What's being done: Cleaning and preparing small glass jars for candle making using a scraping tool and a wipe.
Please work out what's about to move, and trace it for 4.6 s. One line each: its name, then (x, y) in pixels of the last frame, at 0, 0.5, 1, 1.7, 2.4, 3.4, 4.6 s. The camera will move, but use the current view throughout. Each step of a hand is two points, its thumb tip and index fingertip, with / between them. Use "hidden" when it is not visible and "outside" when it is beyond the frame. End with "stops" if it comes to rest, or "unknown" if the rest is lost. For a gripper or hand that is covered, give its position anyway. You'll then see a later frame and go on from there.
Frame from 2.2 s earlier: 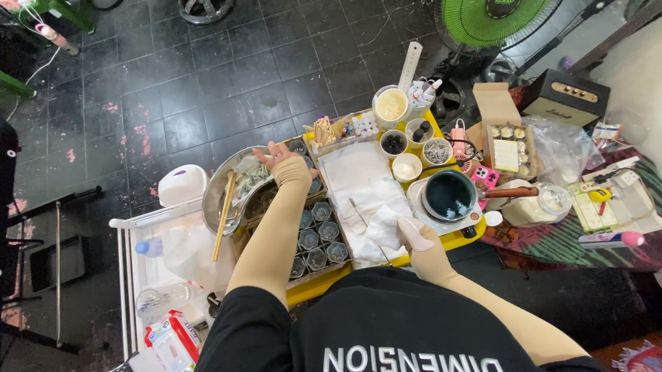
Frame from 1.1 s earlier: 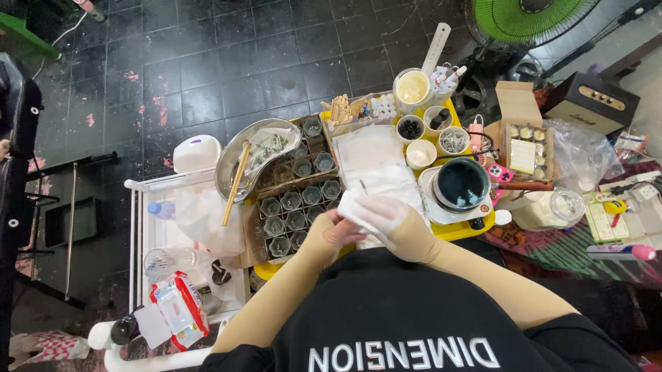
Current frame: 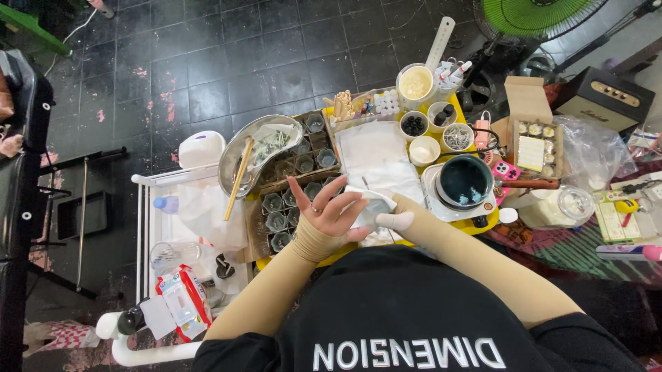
white wipe: (372, 199) (391, 200) (381, 200) (399, 194) (377, 219) (380, 221) (398, 242)
small hexagonal glass jar: (370, 213) (363, 206) (358, 208) (362, 221) (368, 230) (367, 230) (366, 216)
left hand: (374, 227)/(362, 201) (363, 220)/(352, 197) (351, 219)/(356, 193) (342, 216)/(374, 209) (357, 222)/(373, 212) (355, 233)/(374, 210) (354, 227)/(367, 202)
right hand: (378, 219)/(362, 200) (393, 199)/(382, 197) (382, 229)/(378, 194) (413, 198)/(404, 193) (392, 221)/(379, 213) (392, 229)/(376, 213) (419, 236)/(406, 240)

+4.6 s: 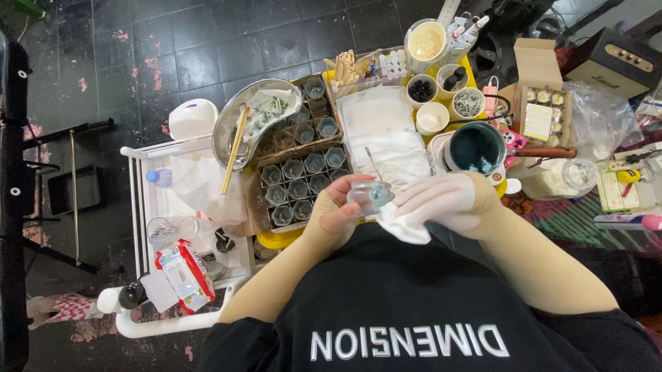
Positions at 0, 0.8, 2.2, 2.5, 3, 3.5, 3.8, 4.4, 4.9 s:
white wipe: (403, 223) (385, 198) (409, 174) (413, 167) (435, 163) (507, 149) (451, 167) (428, 163) (410, 171)
small hexagonal glass jar: (369, 196) (372, 210) (382, 206) (376, 197) (386, 191) (424, 191) (436, 187) (419, 187) (403, 191)
left hand: (357, 209)/(370, 182) (372, 227)/(371, 186) (374, 220)/(366, 203) (370, 213)/(357, 196) (381, 206)/(371, 186) (412, 210)/(414, 181) (430, 203)/(432, 173) (404, 208)/(410, 183) (396, 205)/(403, 189)
right hand: (425, 216)/(412, 221) (405, 204)/(394, 200) (399, 184)/(389, 166) (399, 179)/(400, 148) (424, 183)/(430, 149) (520, 145)/(509, 132) (466, 163)/(451, 152) (439, 159)/(432, 162) (418, 176)/(415, 173)

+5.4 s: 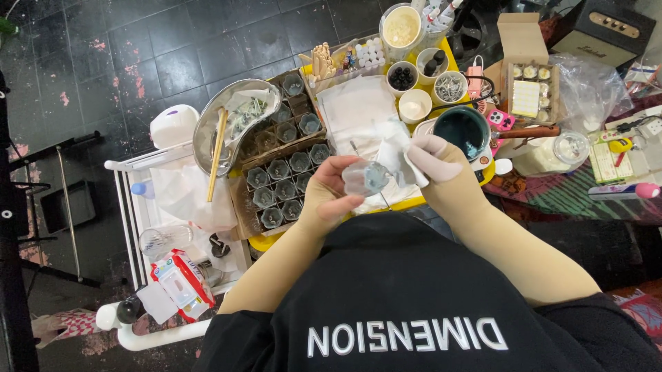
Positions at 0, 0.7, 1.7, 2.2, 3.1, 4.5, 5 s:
white wipe: (399, 158) (380, 183) (401, 164) (394, 171) (406, 167) (411, 173) (391, 168)
small hexagonal glass jar: (365, 179) (370, 190) (367, 191) (373, 185) hidden hidden (295, 97)
small hexagonal glass jar: (309, 124) (309, 124) (309, 124) (309, 124) hidden hidden (341, 177)
left hand: (359, 200)/(354, 163) (362, 203)/(369, 172) (358, 209)/(360, 171) (367, 207)/(361, 172) (306, 104)/(297, 92) (320, 127)/(287, 106) (318, 176)/(347, 168)
right hand: (408, 164)/(397, 155) (395, 194)/(386, 183) (413, 177)/(401, 165) (398, 179)/(392, 169) (407, 179)/(394, 157) (421, 164)/(406, 161) (416, 185)/(395, 168)

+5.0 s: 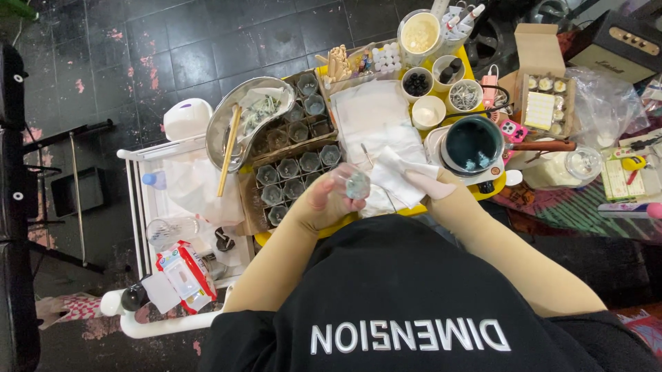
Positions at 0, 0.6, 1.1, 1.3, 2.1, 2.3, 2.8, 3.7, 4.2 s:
white wipe: (400, 176) (397, 169) (373, 173) (380, 178) (396, 177) (407, 175) (406, 183) (406, 186) (403, 188)
small hexagonal glass jar: (352, 183) (369, 180) (368, 188) (379, 194) (338, 139) (311, 118) (316, 122) stops
left hand: (329, 181)/(358, 174) (360, 190)/(365, 167) (385, 200)/(378, 172) (384, 210)/(376, 185) (347, 154)/(329, 133) (320, 127)/(305, 107) (318, 126)/(303, 117) (308, 132)/(284, 121) (308, 133)/(287, 127)
right hand: (425, 194)/(404, 177) (414, 189)/(394, 169) (393, 189)/(377, 169) (397, 187)/(383, 172) (407, 179)/(393, 165) (435, 150)/(406, 146) (423, 170)/(408, 168) (419, 170)/(403, 167) (416, 175)/(402, 170)

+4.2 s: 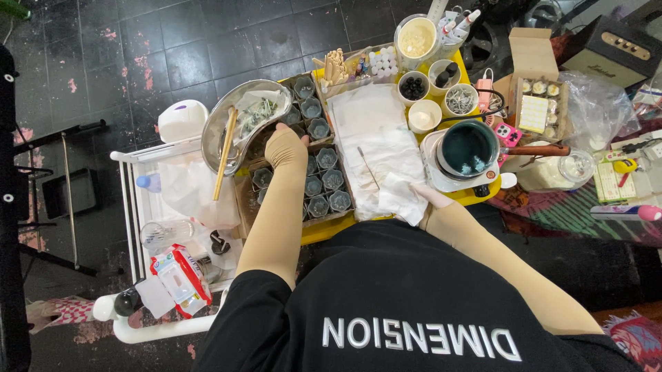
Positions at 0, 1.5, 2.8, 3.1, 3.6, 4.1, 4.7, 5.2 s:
white wipe: (402, 198) (362, 193) (397, 182) (390, 195) (392, 197) (379, 199) (387, 213) (397, 197)
small hexagonal glass jar: (297, 131) (354, 202) (367, 218) (373, 214) (352, 202) (368, 210) (368, 219) (289, 151)
left hand: (306, 140)/(285, 134) (341, 190)/(360, 185) (366, 237)/(356, 208) (367, 228)/(368, 212) (342, 209)/(343, 186) (359, 203)/(370, 191) (360, 218)/(363, 206) (302, 156)/(287, 137)
right hand: (415, 186)/(401, 180) (381, 223)/(367, 185) (414, 193)/(401, 188) (410, 202)/(391, 206) (413, 207)/(397, 199) (396, 212)/(382, 205) (394, 211)/(386, 205) (409, 188)/(390, 179)

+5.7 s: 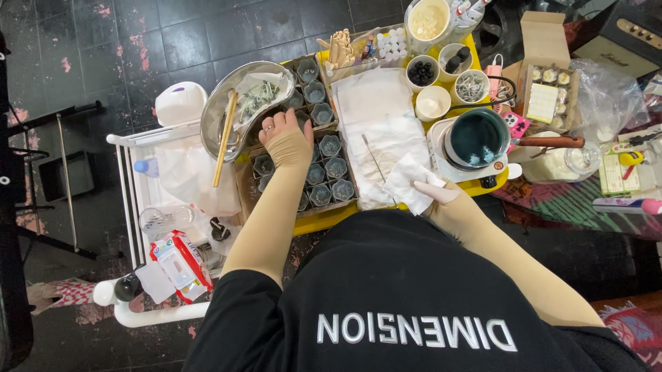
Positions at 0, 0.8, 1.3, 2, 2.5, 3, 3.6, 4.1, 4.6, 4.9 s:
white wipe: (413, 184) (406, 185) (400, 183) (399, 183) (428, 203) (465, 201) (486, 200) (466, 200) (480, 205) (491, 192)
small hexagonal glass jar: (330, 146) (330, 146) (329, 140) (342, 161) (395, 157) (488, 150) (492, 151) (455, 150) (449, 158) (430, 166)
left hand: (311, 124)/(294, 112) (340, 153)/(319, 143) (339, 154)/(318, 141) (331, 159)/(345, 150) (379, 168)/(378, 146) (456, 170)/(458, 143) (455, 173)/(460, 145) (425, 165)/(423, 143) (418, 171)/(418, 149) (395, 160)/(411, 156)
right hand: (420, 180)/(409, 169) (411, 193)/(402, 184) (408, 185)/(399, 180) (410, 199)/(399, 184) (429, 194)/(429, 158) (469, 193)/(480, 151) (486, 185)/(473, 151) (474, 194)/(480, 155) (487, 196)/(491, 169) (499, 183)/(494, 162)

